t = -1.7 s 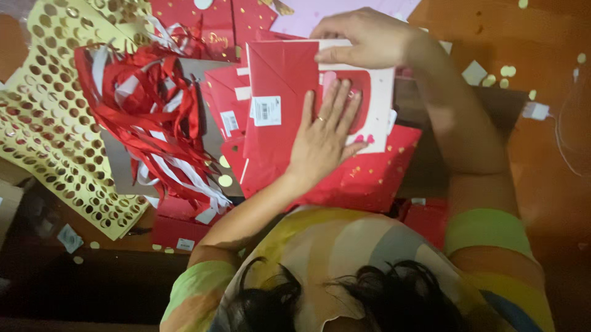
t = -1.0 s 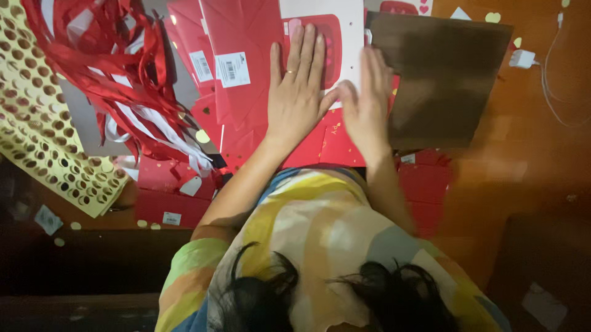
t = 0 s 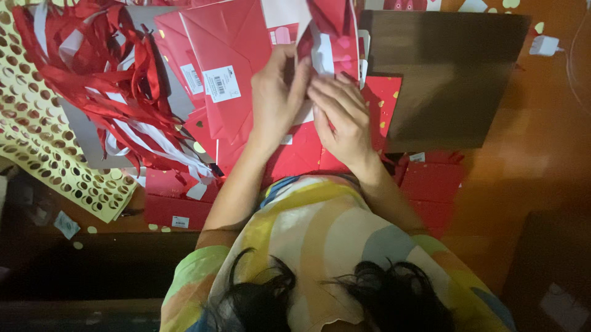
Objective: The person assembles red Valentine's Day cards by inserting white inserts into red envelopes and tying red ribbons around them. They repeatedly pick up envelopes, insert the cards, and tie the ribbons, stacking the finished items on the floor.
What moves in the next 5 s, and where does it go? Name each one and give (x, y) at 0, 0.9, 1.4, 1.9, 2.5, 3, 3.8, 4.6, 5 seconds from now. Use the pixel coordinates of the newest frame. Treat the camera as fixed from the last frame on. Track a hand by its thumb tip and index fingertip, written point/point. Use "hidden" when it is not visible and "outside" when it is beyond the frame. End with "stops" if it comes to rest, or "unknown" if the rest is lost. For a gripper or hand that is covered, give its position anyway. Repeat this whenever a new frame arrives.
white and red gift bag with pink fish picture: (272, 63) (277, 64) (302, 57) (312, 74) (322, 90) (323, 85) (303, 104) (303, 108) (293, 115)
left hand: (309, 60)/(301, 51) (336, 103)/(342, 82) (300, 92)/(284, 65) (320, 100)/(240, 56) (313, 104)/(237, 50) (293, 97)/(244, 48) (303, 101)/(264, 58) (334, 87)/(316, 32) (328, 92)/(314, 35)
right hand: (320, 103)/(314, 86) (358, 58)/(363, 37) (395, 59)/(401, 43) (402, 84)/(411, 57) (391, 115)/(378, 105) (374, 100)/(372, 94) (368, 95)/(374, 69) (380, 76)/(403, 44) (362, 88)/(365, 64)

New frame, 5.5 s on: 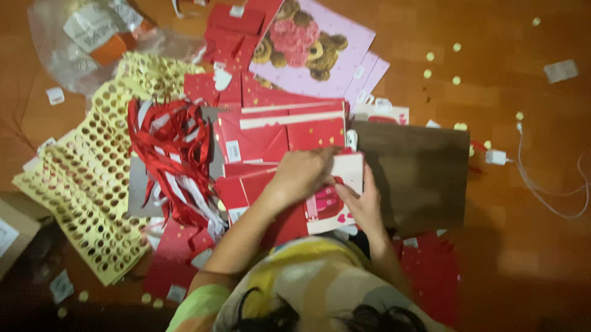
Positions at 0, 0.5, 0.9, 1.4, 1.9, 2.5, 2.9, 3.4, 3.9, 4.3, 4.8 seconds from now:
white and red gift bag with pink fish picture: (305, 198) (323, 124) (308, 125) (317, 113) (308, 132) (301, 140) (295, 143) (307, 148) (300, 146) (300, 148) (297, 150)
stack of flat red gift bags: (282, 152) (309, 107) (296, 113) (297, 100) (299, 113) (294, 120) (288, 119) (292, 115) (290, 141) (283, 139) (283, 139)
left hand: (335, 175)/(335, 144) (372, 117)/(406, 74) (342, 120)/(354, 86) (335, 99)/(336, 96) (345, 110)/(341, 92) (337, 113)/(340, 86) (336, 115)/(345, 86) (373, 109)/(374, 96) (348, 157)/(340, 116) (341, 146)/(338, 132) (340, 143)/(327, 143)
right hand: (337, 185)/(358, 156) (391, 128)/(413, 96) (389, 120)/(387, 90) (373, 105)/(389, 86) (359, 124)/(393, 85) (350, 127)/(385, 87) (348, 123)/(366, 97) (390, 122)/(400, 105) (352, 116)/(357, 101) (354, 148)/(361, 129) (351, 154)/(339, 147)

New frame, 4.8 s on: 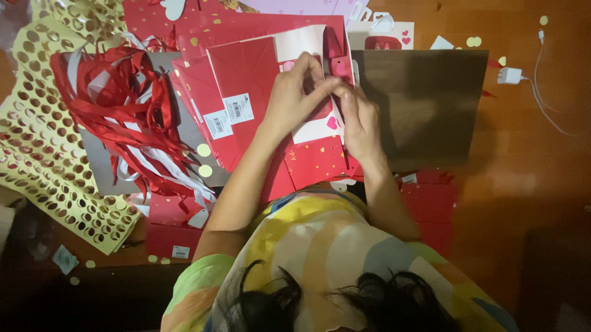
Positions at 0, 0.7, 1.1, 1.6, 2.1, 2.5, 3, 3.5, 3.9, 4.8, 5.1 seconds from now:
white and red gift bag with pink fish picture: (279, 92) (288, 78) (287, 76) (282, 90) (272, 91) (275, 95) (271, 92) stops
bunch of red and white ribbons: (125, 113) (125, 113) (125, 113) (142, 112) (365, 120) (380, 118) (382, 121) (393, 124) (384, 117) stops
white ribbon: hidden hidden hidden hidden hidden hidden hidden hidden (362, 92) (345, 100) (339, 104)
left hand: (331, 78)/(314, 78) (340, 67)/(327, 65) (335, 66)/(323, 69) (316, 67)/(307, 74) (314, 71)/(305, 75) (310, 70)/(298, 76) (306, 70)/(295, 78) (307, 71)/(295, 78) (308, 71)/(296, 78) (315, 73)/(302, 80) (316, 75)/(307, 78)
right hand: (345, 92)/(329, 83) (240, 119)/(230, 97) (165, 133)/(118, 145) (146, 115)/(134, 108) (374, 82)/(402, 33) (386, 86)/(396, 70) (382, 108)/(395, 63) (387, 112)/(378, 96) (369, 74)/(370, 70) (333, 103)/(336, 97) (329, 105)/(333, 101)

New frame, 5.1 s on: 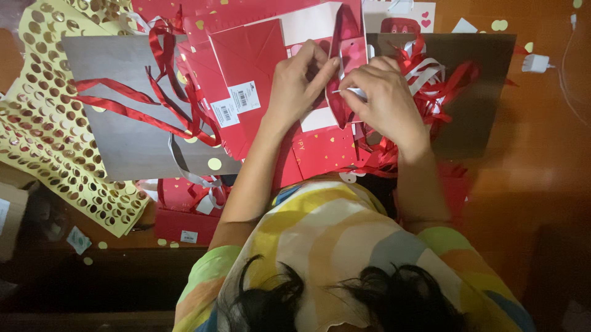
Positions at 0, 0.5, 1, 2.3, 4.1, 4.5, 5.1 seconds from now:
white and red gift bag with pink fish picture: (286, 76) (252, 39) (249, 41) (262, 43) (261, 40) (262, 40) (263, 45)
white ribbon: (355, 92) (334, 70) (312, 45) (295, 21) (281, 21) (285, 19) (312, 24)
left hand: (332, 60)/(322, 63) (317, 63)/(315, 39) (304, 49)/(298, 47) outside unknown
right hand: (345, 93)/(349, 89) (329, 55)/(333, 48) (323, 56)/(325, 24) (336, 58)/(337, 28) (338, 49)/(318, 45) (334, 49)/(320, 35) (345, 41)/(338, 21)

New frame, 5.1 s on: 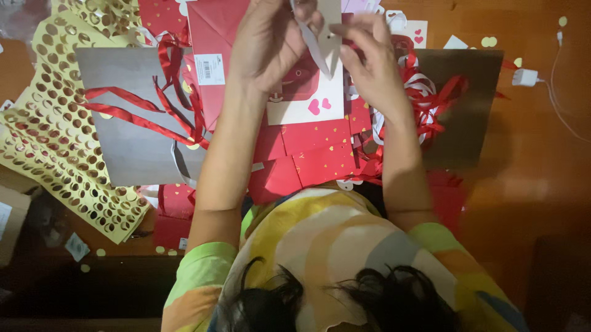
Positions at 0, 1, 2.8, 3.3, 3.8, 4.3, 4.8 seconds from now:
white and red gift bag with pink fish picture: (266, 60) (258, 68) (263, 68) (293, 115) (295, 83) (298, 83) (308, 79)
white ribbon: (312, 41) (300, 49) (325, 52) (333, 67) (355, 48) (357, 54) (371, 52)
red gift bags with gold hearts: (300, 171) (300, 171) (300, 171) (300, 171) (300, 171) (300, 171) (287, 170)
left hand: outside outside/(266, 3) (301, 14)/(283, 0) unknown
right hand: (342, 57)/(336, 39) (330, 86)/(330, 87) (326, 79)/(343, 44) (345, 99)/(359, 58) (350, 90)/(357, 70) (305, 191)/(294, 160) (293, 162)/(291, 151)

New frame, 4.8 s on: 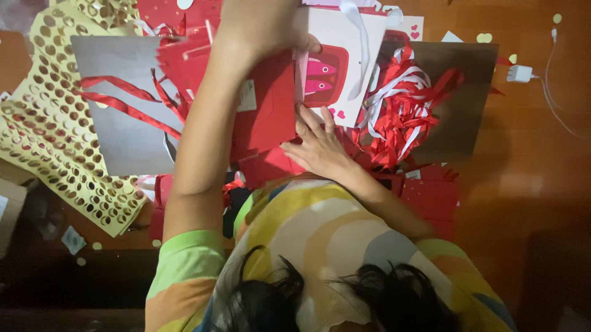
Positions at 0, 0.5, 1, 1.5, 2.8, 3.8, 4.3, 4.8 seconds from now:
white and red gift bag with pink fish picture: (300, 74) (298, 130) hidden hidden (303, 177) hidden hidden (305, 12)
stack of flat red gift bags: (268, 78) (271, 102) (262, 95) (269, 94) (265, 85) (240, 65) (245, 59) (240, 58)
white ribbon: (362, 46) (338, 135) hidden hidden hidden hidden hidden (337, 6)
red gift bags with gold hearts: (277, 161) (285, 159) (296, 157) (293, 161) (322, 126) stops
left hand: (312, 50)/(295, 17) (308, 100)/(309, 58) (325, 98)/(326, 33) (329, 120)/(325, 41) (307, 110)/(329, 40) (326, 68)/(329, 41) (325, 65)/(345, 11) (317, 56)/(351, 12)
right hand: (287, 157)/(285, 146) (294, 158)/(288, 150) (346, 105)/(346, 92) (336, 112)/(343, 107) (359, 164)/(366, 154) unknown

